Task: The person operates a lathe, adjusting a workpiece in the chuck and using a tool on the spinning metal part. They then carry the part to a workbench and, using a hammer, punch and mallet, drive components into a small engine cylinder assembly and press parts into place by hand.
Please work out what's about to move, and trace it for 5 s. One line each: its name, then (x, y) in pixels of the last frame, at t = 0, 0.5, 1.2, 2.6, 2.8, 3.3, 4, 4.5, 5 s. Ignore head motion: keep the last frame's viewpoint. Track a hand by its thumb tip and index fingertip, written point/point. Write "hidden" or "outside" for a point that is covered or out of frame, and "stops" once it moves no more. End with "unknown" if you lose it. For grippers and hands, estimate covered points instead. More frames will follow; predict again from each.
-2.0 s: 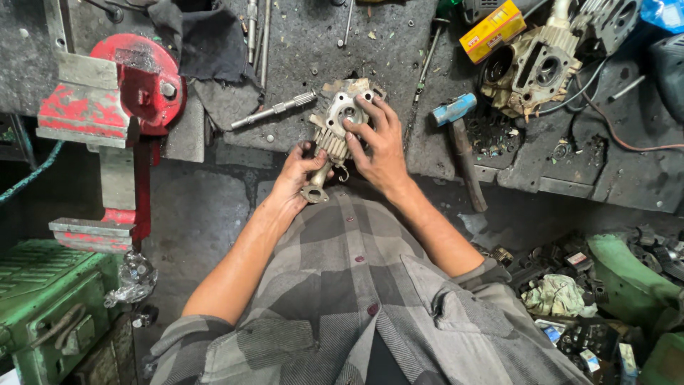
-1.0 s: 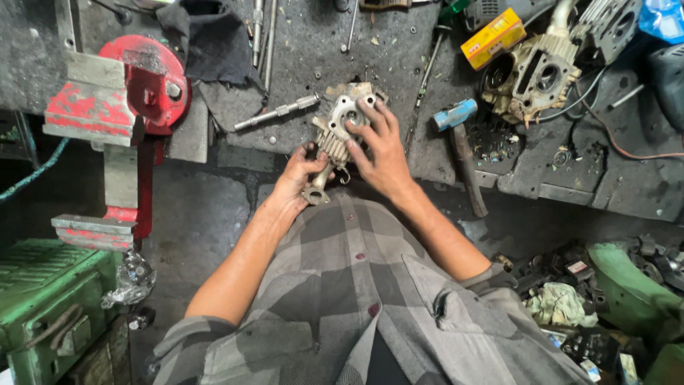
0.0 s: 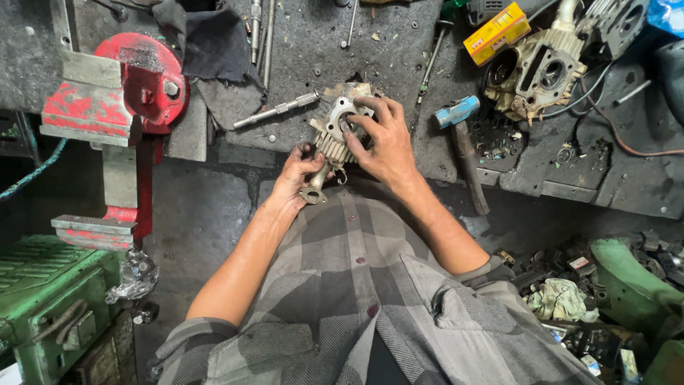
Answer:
right hand: (350, 136)/(351, 119) (348, 134)/(352, 120) (349, 133)/(352, 121) (366, 112)/(375, 99) (354, 122)/(369, 118) (353, 119)/(362, 117) (354, 143)/(358, 125) (348, 144)/(346, 130) (355, 146)/(347, 130)

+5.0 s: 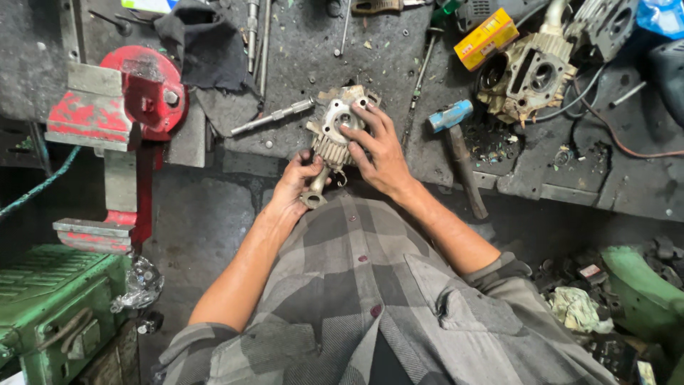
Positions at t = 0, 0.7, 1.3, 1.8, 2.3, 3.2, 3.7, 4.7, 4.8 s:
right hand: (350, 147)/(342, 131) (349, 154)/(346, 127) (350, 130)/(352, 122) (344, 137)/(349, 121) (347, 135)/(351, 120) (349, 135)/(352, 122) (352, 134)/(356, 118) (357, 124)/(365, 116) (355, 127)/(364, 119)

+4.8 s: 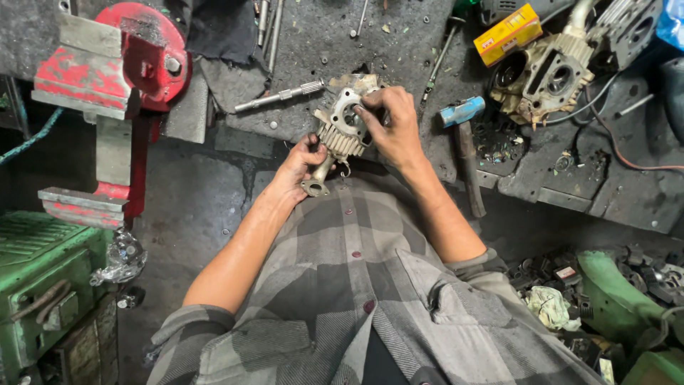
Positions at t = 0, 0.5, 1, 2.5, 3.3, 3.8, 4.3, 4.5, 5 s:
right hand: (361, 113)/(372, 106) (359, 130)/(364, 111) (354, 128)/(364, 111) (356, 131)/(363, 113) (349, 130)/(354, 116) (350, 128)/(355, 115) (352, 130)/(357, 116) (351, 129)/(355, 115) (394, 100)/(404, 82)

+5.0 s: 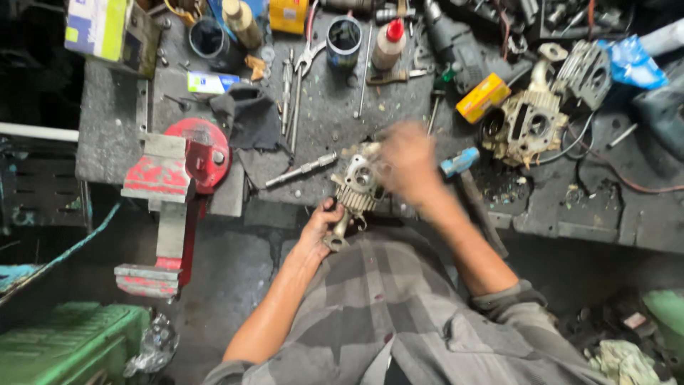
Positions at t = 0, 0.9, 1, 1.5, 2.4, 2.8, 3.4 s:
finned cylinder head with intake pipe: (361, 180) (357, 169) (335, 133) (331, 120) (331, 120) (331, 120) (313, 173)
knurled steel punch: (301, 170) (301, 170) (301, 170) (301, 170) (428, 189) (422, 93) (415, 97)
left hand: (345, 208)/(337, 202) (349, 201)/(335, 180) (340, 166)/(327, 160) (331, 169)/(311, 151) (382, 215)/(375, 188) (344, 178)/(332, 165) (310, 199)/(291, 191)
right hand: (397, 160)/(402, 144) (431, 192)/(424, 190) (446, 177)/(441, 172) (409, 180)/(406, 175) (419, 145)/(408, 153) (417, 96)/(426, 86) (363, 158)/(368, 137)

